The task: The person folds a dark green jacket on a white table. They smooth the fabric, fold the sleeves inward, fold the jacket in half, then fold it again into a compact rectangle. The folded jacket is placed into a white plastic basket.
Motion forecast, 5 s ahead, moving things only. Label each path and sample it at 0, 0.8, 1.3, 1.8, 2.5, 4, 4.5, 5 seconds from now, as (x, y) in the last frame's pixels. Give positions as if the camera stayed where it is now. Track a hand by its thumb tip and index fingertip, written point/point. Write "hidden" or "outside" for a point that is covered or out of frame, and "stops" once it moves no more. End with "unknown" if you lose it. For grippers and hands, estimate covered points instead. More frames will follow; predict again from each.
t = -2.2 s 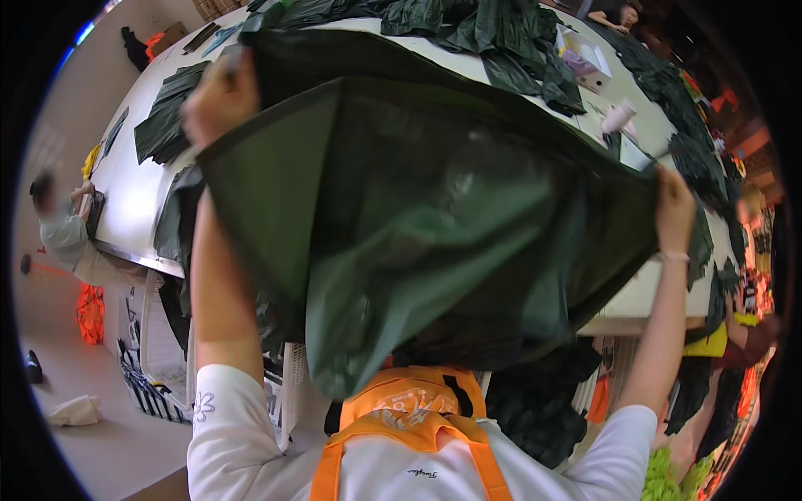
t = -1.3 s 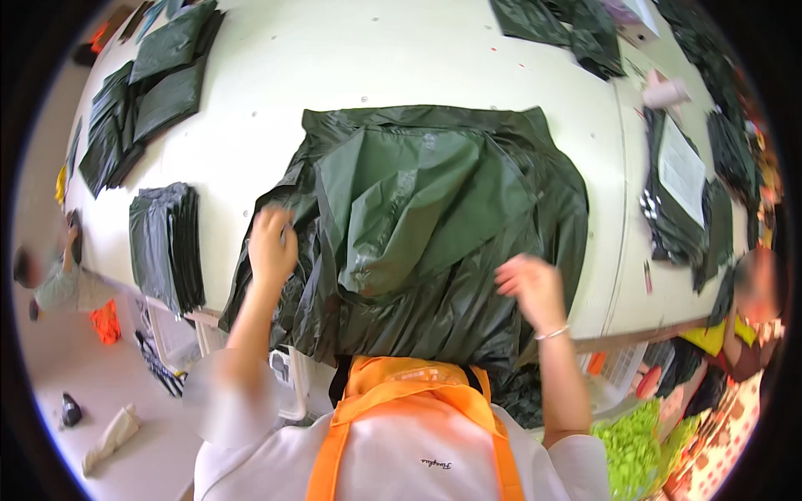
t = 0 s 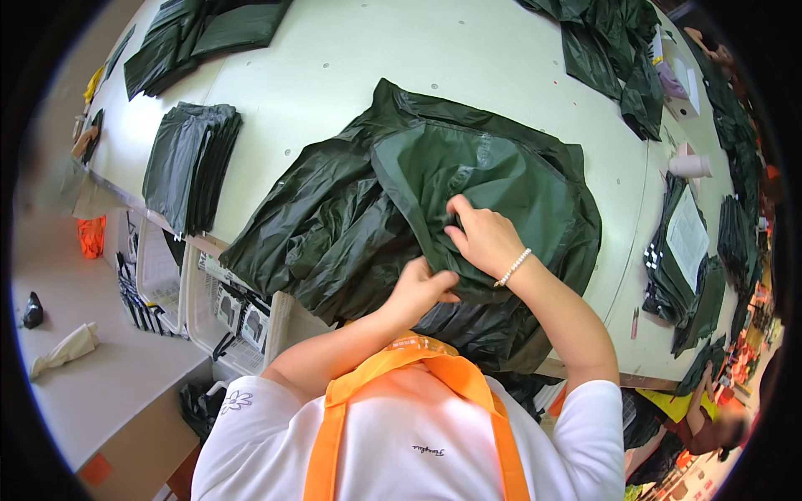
dark green jacket: (420, 225) (442, 216) (437, 224) (462, 222) (445, 223) (446, 218) (444, 219) (449, 208)
pink-handled thread snips: (634, 324) (634, 324) (634, 324) (634, 324) (632, 257) (491, 137) (490, 140) (620, 219)
left hand: (452, 270)/(458, 262) (439, 200)/(440, 155) (448, 282)/(457, 256) (453, 290)/(457, 262) (476, 147)/(472, 141) (474, 151)/(470, 146) (474, 148)/(469, 145) (362, 278)/(365, 275)
right hand: (453, 232)/(458, 212) (534, 284)/(537, 261) (553, 234)/(557, 229) (586, 216)/(597, 204) (624, 267)/(629, 260) (491, 159)/(490, 145) (489, 157)/(489, 147) (618, 229)/(621, 223)

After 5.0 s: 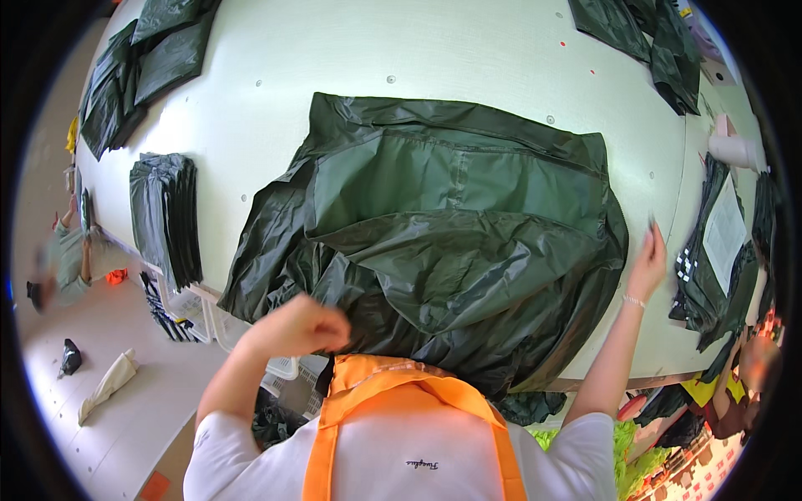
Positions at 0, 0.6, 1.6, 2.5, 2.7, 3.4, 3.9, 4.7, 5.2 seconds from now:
dark green jacket: (432, 238) (430, 251) (413, 244) (413, 252) (412, 250) (433, 249) (429, 245) (444, 242) (428, 234)
pink-handled thread snips: (652, 229) (644, 312) stops
left hand: (337, 338)/(340, 334) (326, 194)/(326, 181) (458, 230)/(457, 202) (435, 243)/(433, 232) (441, 224)/(434, 208) (442, 219)/(447, 204) (445, 180)/(445, 163) (422, 105)/(428, 99) (489, 175)/(492, 130)
right hand: (648, 238)/(653, 228) (558, 247)/(557, 239) (447, 276)/(457, 238) (446, 256)/(453, 240) (453, 226)/(461, 219) (457, 199)/(465, 195) (462, 183)/(467, 171) (475, 152)/(477, 143) (506, 132)/(506, 121)

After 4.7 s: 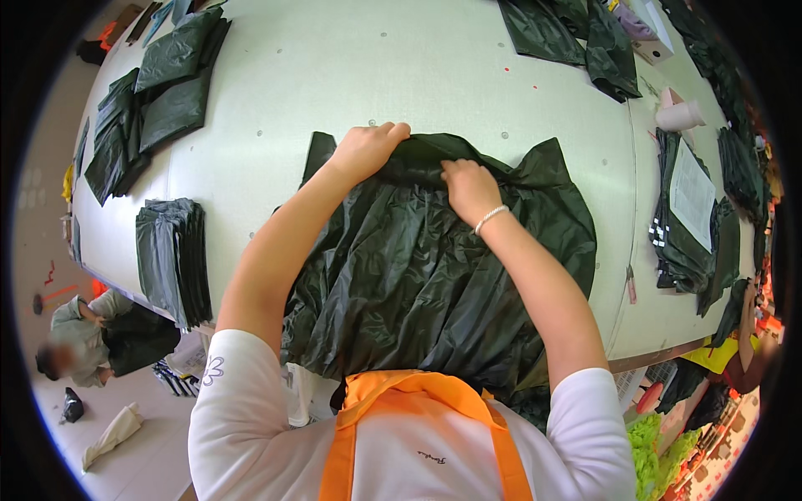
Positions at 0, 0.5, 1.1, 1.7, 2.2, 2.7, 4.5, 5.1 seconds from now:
dark green jacket: (432, 257) (417, 253) (444, 255) (460, 255) (448, 257) (437, 351) (376, 391) (406, 246)
left hand: (397, 142)/(401, 137) (460, 193)/(456, 154) (498, 177)/(491, 160) (491, 154)/(484, 155) (374, 164)/(355, 158) (507, 276)/(514, 272) unknown
right hand: (446, 175)/(447, 168) (468, 154)/(467, 145) (510, 164)/(511, 160) (510, 157)/(514, 158) (533, 160)/(547, 152) (535, 352)/(512, 298) unknown

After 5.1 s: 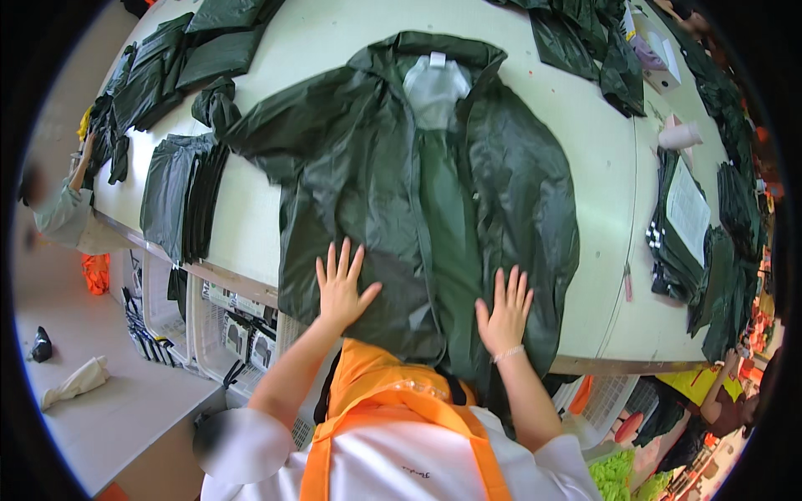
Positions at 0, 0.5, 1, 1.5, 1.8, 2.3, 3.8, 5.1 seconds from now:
dark green jacket: (426, 200) (432, 219) (454, 229) (468, 251) (473, 258) (456, 293) (421, 280) (422, 303)
left hand: (380, 284)/(362, 246) (373, 271)/(362, 245) (346, 331)/(348, 347) (394, 337)/(403, 325) (368, 305)/(371, 296) (272, 291)/(280, 260) (391, 314)/(379, 312) (425, 346)/(427, 339)
right hand: (482, 298)/(503, 267) (577, 298)/(574, 292) (578, 267)/(575, 277) (582, 299)/(594, 294) (551, 344)/(563, 330) (608, 341)/(600, 317) (479, 351)/(481, 341) (466, 360)/(468, 366)

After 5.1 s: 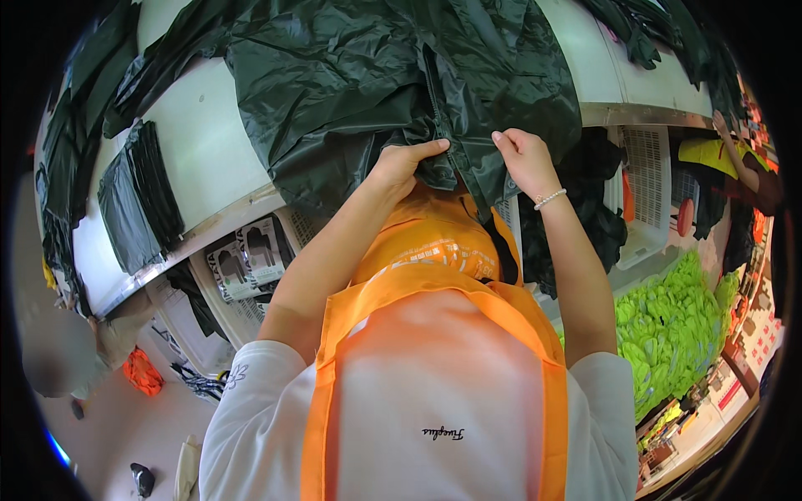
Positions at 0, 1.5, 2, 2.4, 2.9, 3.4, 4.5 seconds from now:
dark green jacket: (407, 88) (404, 71) (379, 38) (374, 29) (364, 30) (362, 29) (373, 25)
left hand: (443, 144)/(441, 140) (429, 133)/(420, 133) (389, 56)/(375, 60) (391, 65)/(379, 66) (404, 94)/(403, 95) (414, 75)/(415, 77) (392, 81)/(388, 87)
right hand: (496, 134)/(504, 145) (528, 166)/(534, 137) (456, 60)/(461, 32) (435, 40)/(442, 27) (508, 22)/outside (424, 53)/(426, 49) (431, 78)/(435, 85)

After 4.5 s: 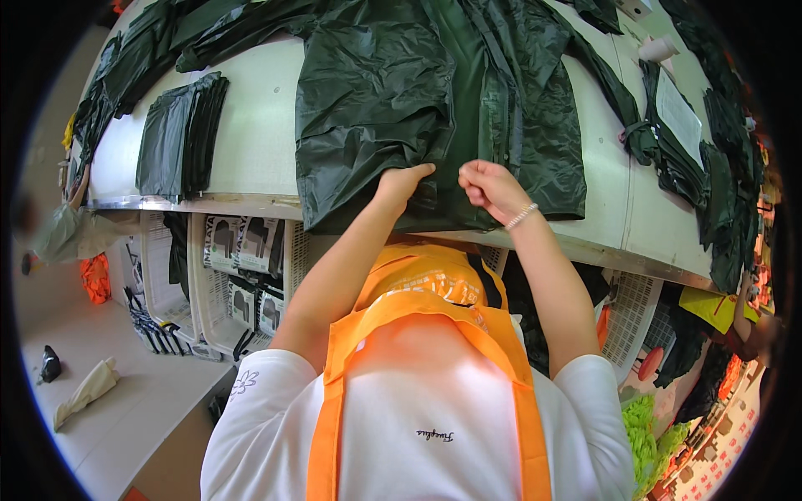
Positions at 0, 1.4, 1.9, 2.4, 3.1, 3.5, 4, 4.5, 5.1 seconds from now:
dark green jacket: (439, 106) (440, 94) (426, 92) (426, 122) (430, 130) (430, 133) (428, 132) (431, 136) (430, 145)
left hand: (430, 162)/(426, 164) (382, 123)/(384, 135) (353, 120)/(337, 127) (435, 188)/(437, 197) (443, 191)/(442, 196) (445, 195)/(442, 202) (444, 195)/(441, 206) (435, 200)/(435, 208) (425, 224)/(415, 233)
right hand: (461, 175)/(462, 182) (503, 170)/(514, 165) (489, 151)/(495, 162) (460, 184)/(462, 198) (465, 197)/(470, 194) (446, 211)/(453, 214) (440, 219)/(444, 220) (448, 236)/(444, 237) (439, 227)/(438, 228)

